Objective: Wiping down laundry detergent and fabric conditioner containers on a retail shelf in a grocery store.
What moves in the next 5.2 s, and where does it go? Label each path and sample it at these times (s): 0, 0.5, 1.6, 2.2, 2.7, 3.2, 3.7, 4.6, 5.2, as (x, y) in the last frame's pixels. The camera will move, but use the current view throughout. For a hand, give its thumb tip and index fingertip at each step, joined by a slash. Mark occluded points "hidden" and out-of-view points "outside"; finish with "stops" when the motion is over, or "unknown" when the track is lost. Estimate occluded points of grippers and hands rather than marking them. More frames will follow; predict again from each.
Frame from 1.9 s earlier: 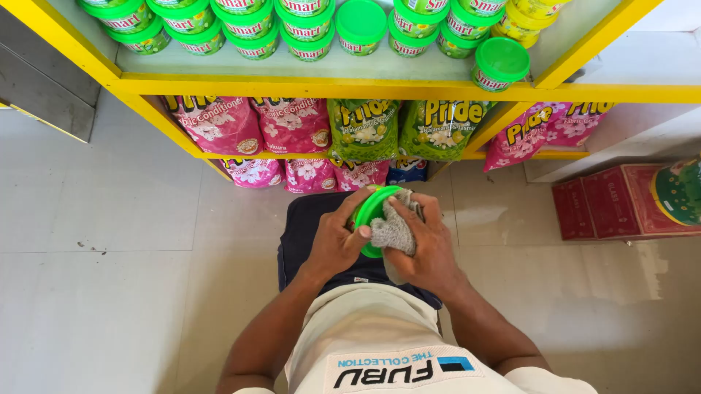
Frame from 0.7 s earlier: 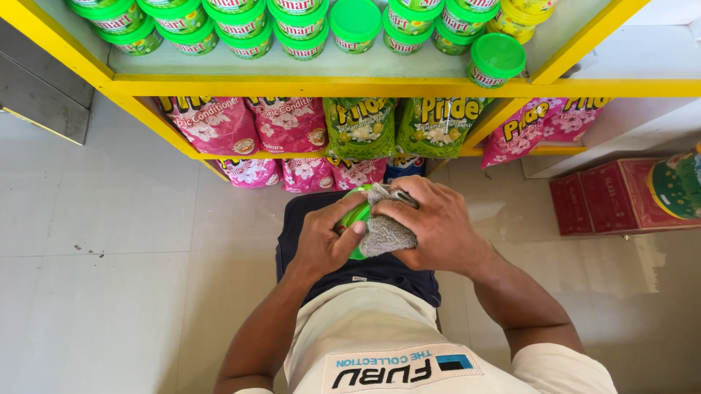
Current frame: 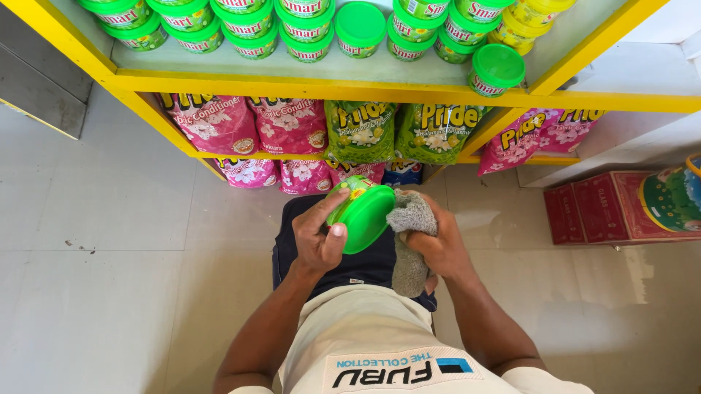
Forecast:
green Smart tub: (359, 214) (366, 220) (368, 224) (371, 234) (375, 245) (377, 259) (377, 263) (376, 258) (383, 269)
gray cleaning cloth: (411, 235) (404, 232) (389, 251) (432, 239) (427, 231) (420, 234) (415, 231) (430, 240) (423, 239)
left hand: (342, 226)/(350, 190) (366, 236)/(373, 204) (363, 233)/(373, 202) (348, 234)/(367, 204) (358, 236)/(379, 217) (367, 234)/(386, 226) (368, 238)/(385, 230) (369, 237)/(387, 226) (379, 247)/(393, 239)
right hand: (404, 241)/(398, 199) (401, 243)/(390, 206) (391, 247)/(391, 233) (419, 248)/(421, 223) (417, 233)/(403, 214) (413, 244)/(403, 231) (411, 240)/(399, 228) (412, 246)/(415, 230) (413, 254)/(417, 234)

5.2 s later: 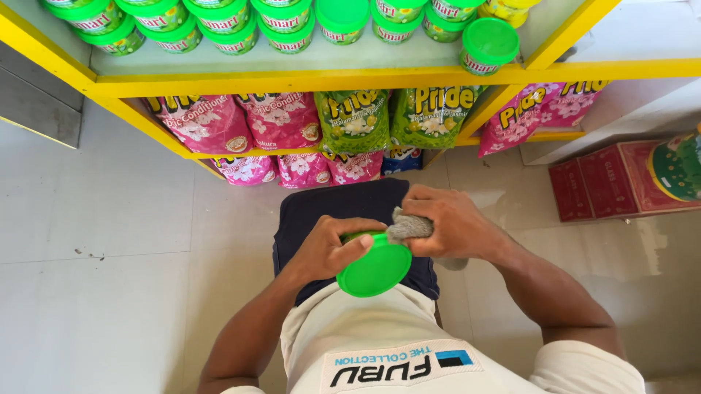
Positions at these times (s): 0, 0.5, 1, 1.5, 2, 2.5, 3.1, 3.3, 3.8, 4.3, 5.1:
green Smart tub: (373, 262) (357, 238) (363, 254) (373, 271) (357, 200) (377, 218) (365, 203) (343, 184) (343, 193) (361, 239) (346, 195)
gray cleaning cloth: (414, 229) (439, 243) (419, 231) (399, 230) (415, 242) (419, 241) (404, 220) (404, 239) (380, 249) (403, 210) (396, 223)
left hand: (367, 240)/(383, 230) (335, 220)/(357, 205) (352, 235)/(371, 222) (373, 246)/(386, 241) (306, 184)/(334, 158) (347, 219)/(338, 213) (345, 194)/(352, 163) (311, 183)/(324, 162) (318, 198)/(317, 174) (350, 231)/(360, 204) (315, 198)/(317, 166)
right hand: (405, 244)/(408, 224) (423, 236)/(429, 236) (397, 235)/(407, 229) (389, 246)/(398, 232) (410, 212)/(414, 230) (414, 227)/(400, 184) (403, 192)/(393, 171) (414, 208)/(397, 194) (376, 225)/(377, 215) (384, 207)/(379, 197) (376, 203)/(387, 197)

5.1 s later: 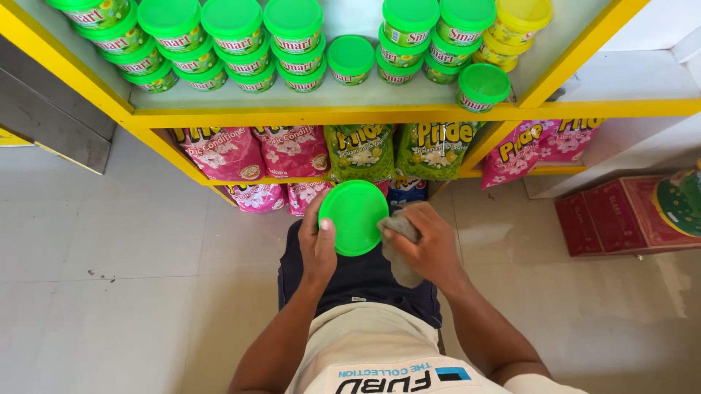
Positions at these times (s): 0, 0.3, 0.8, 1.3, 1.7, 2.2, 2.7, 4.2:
green Smart tub: (354, 218) (359, 239) (350, 237) (349, 232) (347, 229) (339, 219) (344, 220) hidden
gray cleaning cloth: (401, 246) (393, 214) (396, 221) (367, 243) (388, 223) (418, 250) (365, 242) hidden
left hand: (324, 219)/(327, 191) (340, 231)/(350, 207) (337, 226)/(344, 206) (328, 214)/(345, 203) (316, 215)/(334, 202) (291, 205)/(317, 191) (317, 213)/(334, 202) unknown
right hand: (382, 227)/(392, 222) (372, 212)/(390, 196) (375, 216)/(389, 203) (345, 258)/(357, 244) (370, 207)/(388, 201) (446, 208)/(410, 209) (349, 245)/(371, 197) (420, 250)/(415, 234)

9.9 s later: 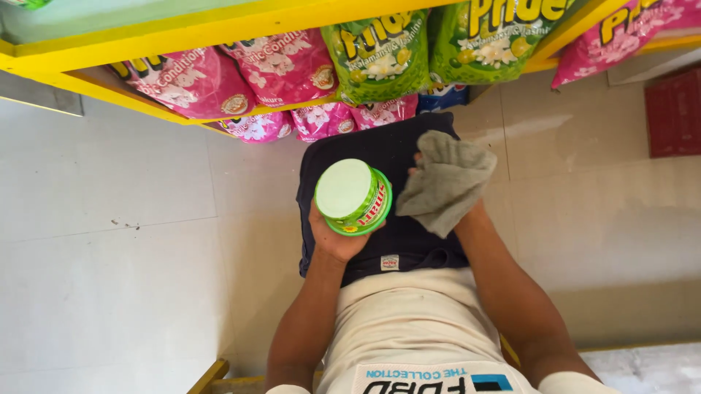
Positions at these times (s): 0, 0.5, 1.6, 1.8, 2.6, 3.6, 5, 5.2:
green Smart tub: (353, 197) (362, 198) (394, 192) (402, 211) outside outside outside outside
gray cleaning cloth: (446, 182) (400, 205) (424, 220) (436, 229) (418, 188) stops
left hand: (319, 191)/(351, 173) (336, 201)/(331, 169) (425, 244)/(385, 185) (437, 267)/(400, 173) outside outside outside outside
right hand: (419, 164)/(409, 146) (412, 191)/(398, 154) (426, 191)/(400, 184) (426, 191)/(398, 190) (422, 164)/(402, 167) stops

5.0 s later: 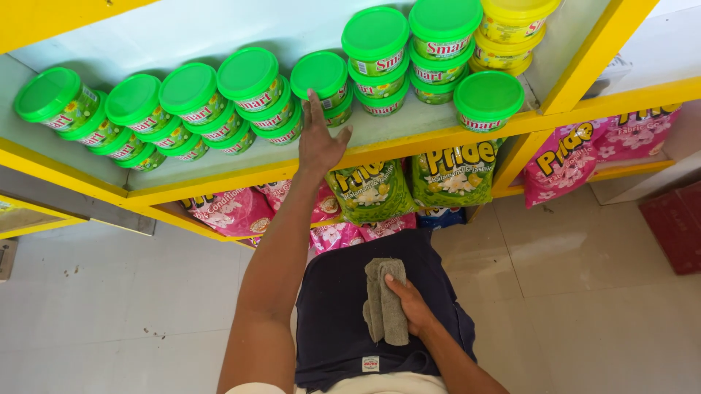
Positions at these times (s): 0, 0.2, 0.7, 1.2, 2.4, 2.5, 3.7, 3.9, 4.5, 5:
gray cleaning cloth: (386, 300) (387, 301) (389, 299) (480, 179) (419, 216) (399, 227) (324, 291) (315, 319) (329, 282) (349, 280)
green Smart tub: (489, 102) (489, 102) (489, 102) (489, 102) (408, 186) (384, 202) (308, 277) (301, 270) (305, 286) (298, 276)
left hand: (349, 130)/(308, 92) (351, 135)/(314, 94) (358, 151)/(333, 116) (355, 305)/(357, 288) (331, 271)/(351, 253) (321, 263)/(344, 240) (291, 286)/(315, 239) (279, 283)/(306, 237) (279, 287)/(313, 243) (278, 283)/(297, 238)
right hand: (389, 278)/(378, 279) (390, 279)/(378, 278) (394, 275)/(379, 276) (473, 172)/(481, 162) (411, 217)/(436, 187) (385, 233)/(412, 193) (308, 326)/(316, 267) (307, 353)/(309, 304) (317, 304)/(325, 262) (339, 284)/(355, 267)

